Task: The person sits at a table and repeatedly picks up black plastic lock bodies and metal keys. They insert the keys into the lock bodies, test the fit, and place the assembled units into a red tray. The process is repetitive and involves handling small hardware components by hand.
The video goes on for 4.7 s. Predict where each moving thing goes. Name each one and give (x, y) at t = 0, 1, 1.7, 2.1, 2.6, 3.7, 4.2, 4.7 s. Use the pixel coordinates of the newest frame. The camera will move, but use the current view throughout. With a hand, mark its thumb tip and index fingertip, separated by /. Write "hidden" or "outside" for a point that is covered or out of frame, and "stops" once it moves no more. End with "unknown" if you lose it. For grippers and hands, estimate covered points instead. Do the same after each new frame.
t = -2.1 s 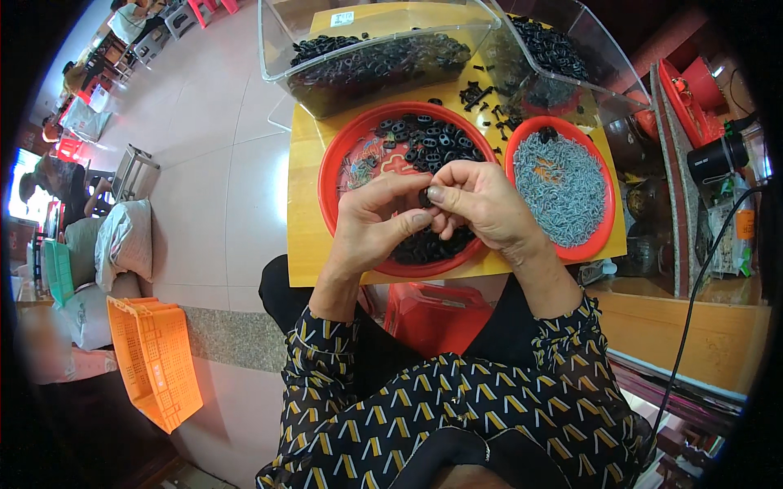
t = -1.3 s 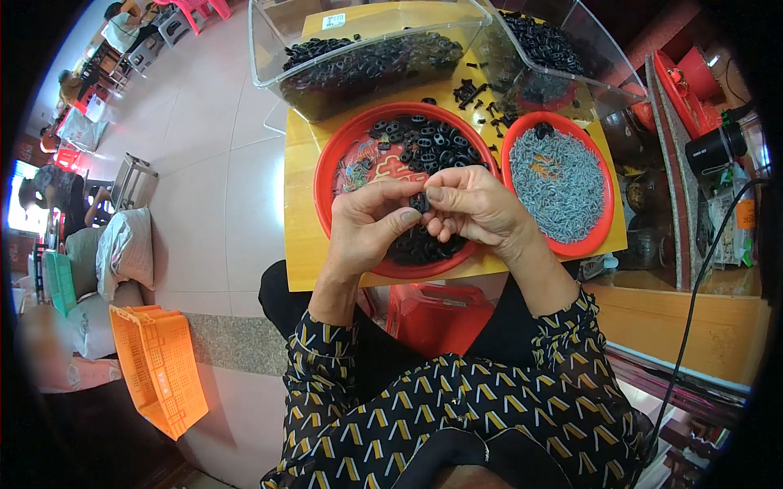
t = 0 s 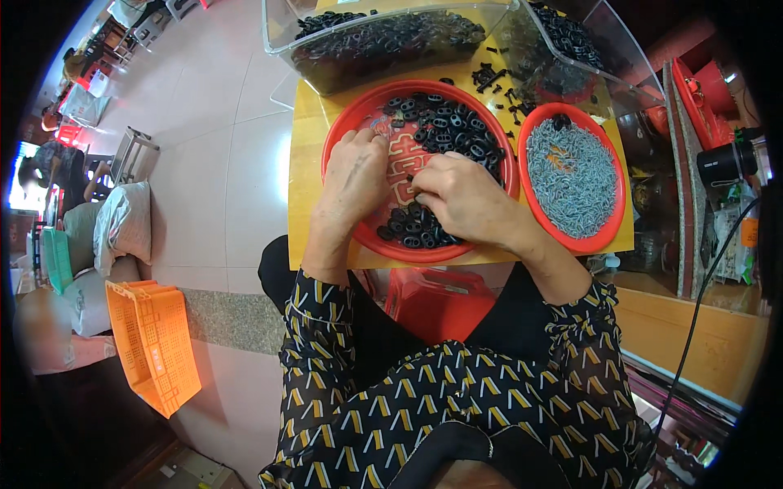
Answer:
small black plastic insert: hidden hidden (410, 173) hidden hidden (422, 170) stops
left hand: (385, 166)/(380, 154) (378, 163)/(377, 156) (386, 151)/(382, 140) (408, 168)/(410, 162) (408, 169)/(409, 169) (401, 155)/(412, 169) (406, 157)/(416, 169) (413, 165)/(417, 174)
right hand: (427, 196)/(424, 189) (431, 201)/(421, 192) (419, 172)/(411, 173) (414, 168)/(406, 176) (416, 174)/(411, 180) (428, 170)/(420, 162) (428, 174)/(423, 164) (427, 175)/(421, 170)

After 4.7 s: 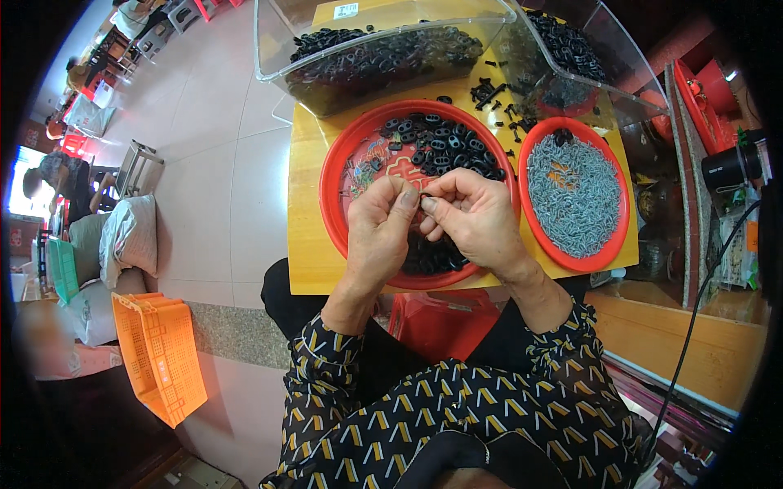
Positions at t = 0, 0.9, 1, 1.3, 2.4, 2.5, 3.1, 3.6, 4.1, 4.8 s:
small black plastic insert: (425, 198) (440, 182) (440, 182) (439, 189) (436, 187) (436, 187) (437, 197) (435, 198) (428, 202) hidden
black oval plastic lock body: hidden hidden hidden hidden (414, 193) (410, 190) (413, 194) (418, 199) (419, 203) (425, 209)
left hand: (414, 190)/(418, 199) (408, 238)/(409, 222) (408, 243)/(409, 227) (411, 241)/(414, 228) (416, 203)/(417, 179) (413, 200)/(415, 179) (417, 204)/(417, 176) (421, 210)/(422, 183) (425, 212)/(427, 186) (424, 218)/(429, 193)
right hand: (427, 200)/(422, 195) (446, 183)/(441, 174) (446, 183)/(441, 174) (443, 188)/(439, 183) (443, 185)/(437, 180) (443, 185)/(435, 180) (441, 190)/(440, 193) (439, 195)/(438, 197) (433, 200)/(432, 197) (438, 207)/(431, 196)

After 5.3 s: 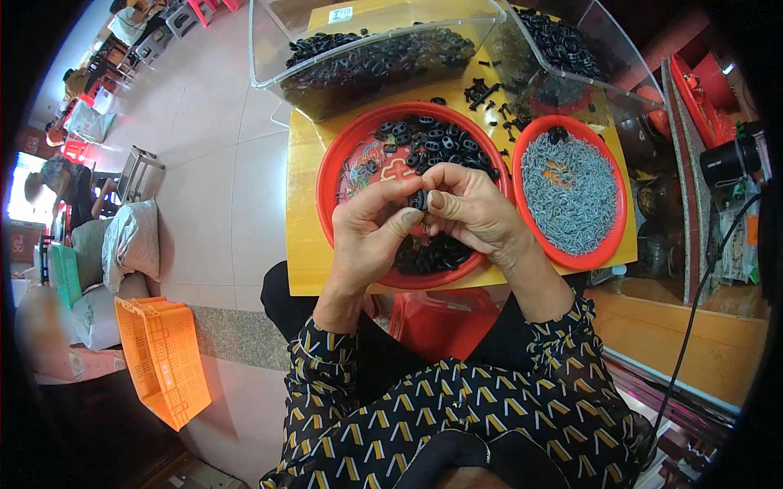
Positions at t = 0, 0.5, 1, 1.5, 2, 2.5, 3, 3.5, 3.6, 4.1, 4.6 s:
black oval plastic lock body: hidden hidden hidden hidden (359, 195) (383, 223) hidden hidden hidden hidden hidden
left hand: (419, 211)/(418, 181) (420, 218)/(422, 188) (390, 242)/(397, 227) (392, 232)/(399, 222) (359, 202)/(357, 192) (377, 228)/(382, 217) (393, 183)/(397, 175) (401, 187)/(398, 174) (395, 184)/(391, 174) (392, 174)/(388, 165) (390, 180)/(388, 171)
right hand: (436, 194)/(422, 191) (424, 202)/(423, 203) (505, 109)/(507, 105) (425, 213)/(426, 203) (407, 231)/(403, 222) (431, 200)/(430, 194) (461, 233)/(454, 226) (450, 178)/(448, 170) (440, 170)/(436, 162) (429, 170)/(429, 165) (428, 190)/(420, 182)

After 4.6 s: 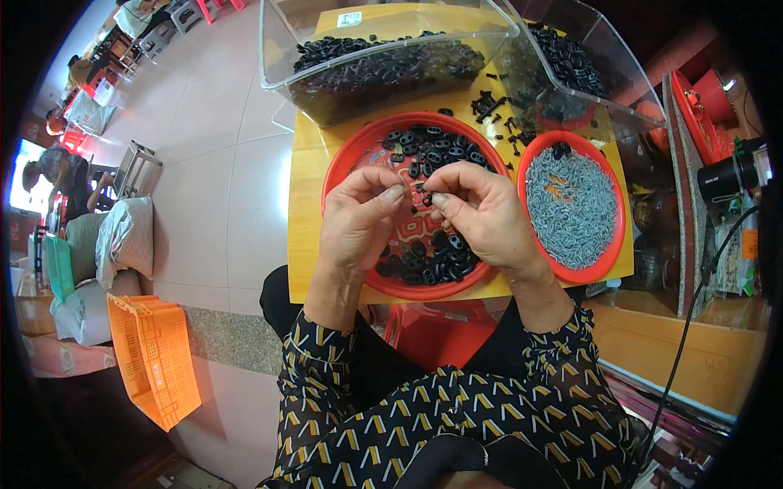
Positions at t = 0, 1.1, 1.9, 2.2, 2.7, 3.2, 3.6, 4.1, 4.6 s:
small black plastic insert: (428, 198) (424, 216) (426, 204) (421, 203) (423, 204) (423, 203) (451, 189) (457, 185) (444, 193)
black oval plastic lock body: hidden hidden hidden hidden hidden hidden (383, 248) (398, 233) (413, 217)
left hand: (399, 191)/(397, 181) (414, 212)/(411, 199) (415, 205)/(416, 192) (408, 203)/(409, 194) (413, 204)/(414, 200) (414, 205)/(415, 203) (393, 197)/(389, 180) (374, 253)/(385, 241) (411, 229)/(409, 213)
right hand: (437, 202)/(430, 194) (431, 214)/(431, 210) (433, 200)/(431, 194) (429, 206)/(428, 201) (431, 204)/(430, 202) (429, 205)/(429, 205) (458, 184)/(457, 178) (463, 182)/(458, 172) (450, 194)/(444, 189)

